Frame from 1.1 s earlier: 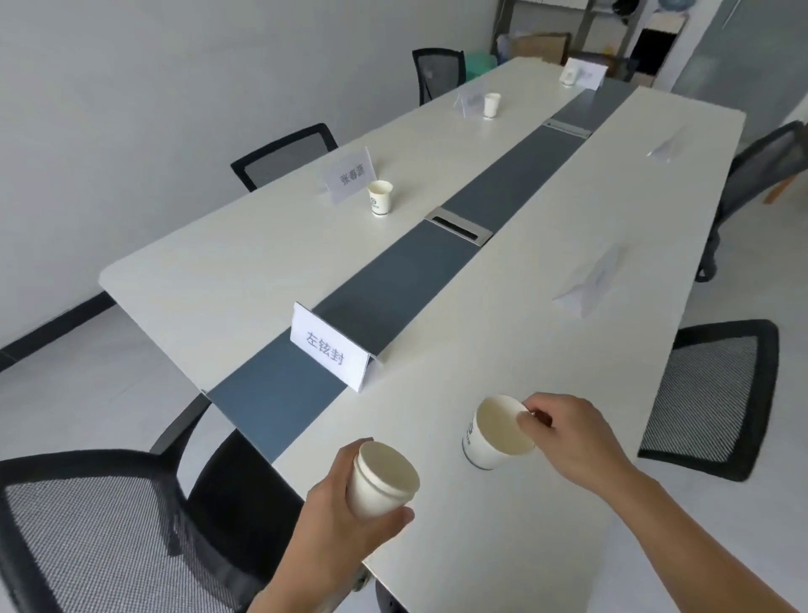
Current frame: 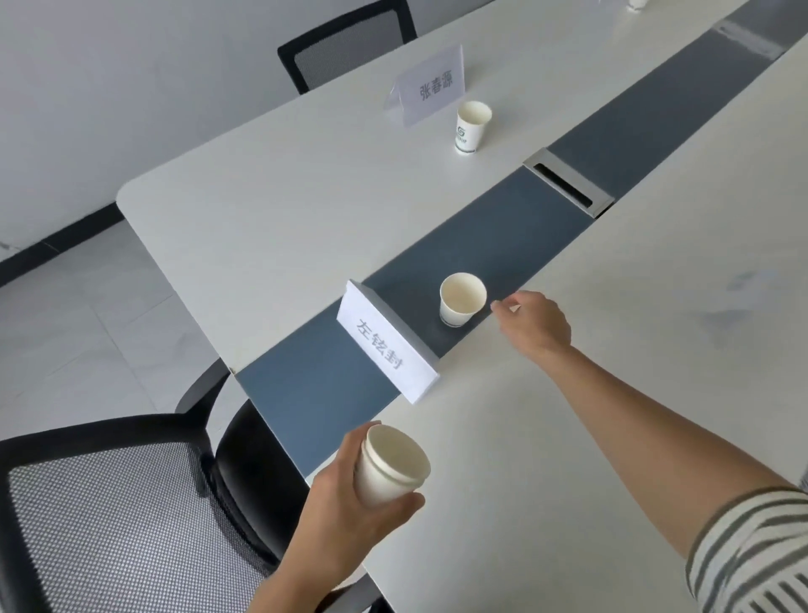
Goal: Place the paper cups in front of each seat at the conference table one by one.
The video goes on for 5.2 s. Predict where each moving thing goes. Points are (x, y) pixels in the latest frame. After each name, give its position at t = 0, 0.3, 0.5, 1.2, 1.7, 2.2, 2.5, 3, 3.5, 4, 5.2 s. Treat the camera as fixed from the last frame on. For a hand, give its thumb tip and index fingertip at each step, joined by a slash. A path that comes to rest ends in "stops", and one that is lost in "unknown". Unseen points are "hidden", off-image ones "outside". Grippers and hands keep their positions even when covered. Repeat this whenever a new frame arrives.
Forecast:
white paper cup: hidden hidden hidden hidden outside outside outside outside outside outside (715, 216)
white paper cup: (389, 466) (497, 529) outside outside outside outside outside outside outside outside outside
left hand: (423, 506)/(390, 434) (530, 592)/(501, 486) outside outside outside outside outside outside outside outside outside
right hand: (499, 302)/(501, 310) (588, 422)/(586, 441) outside outside outside outside outside outside outside outside outside

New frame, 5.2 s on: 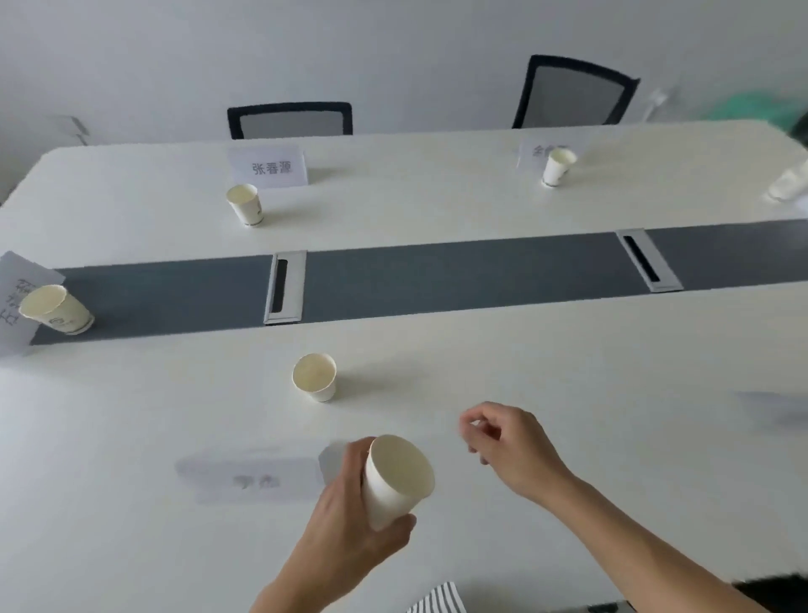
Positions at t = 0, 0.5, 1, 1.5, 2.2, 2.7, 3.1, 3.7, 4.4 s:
white paper cup: (395, 480) outside outside outside outside outside outside outside (804, 330)
left hand: (411, 520)/(391, 451) outside outside outside outside outside outside outside outside
right hand: (462, 427)/(461, 436) outside outside outside outside outside outside outside outside

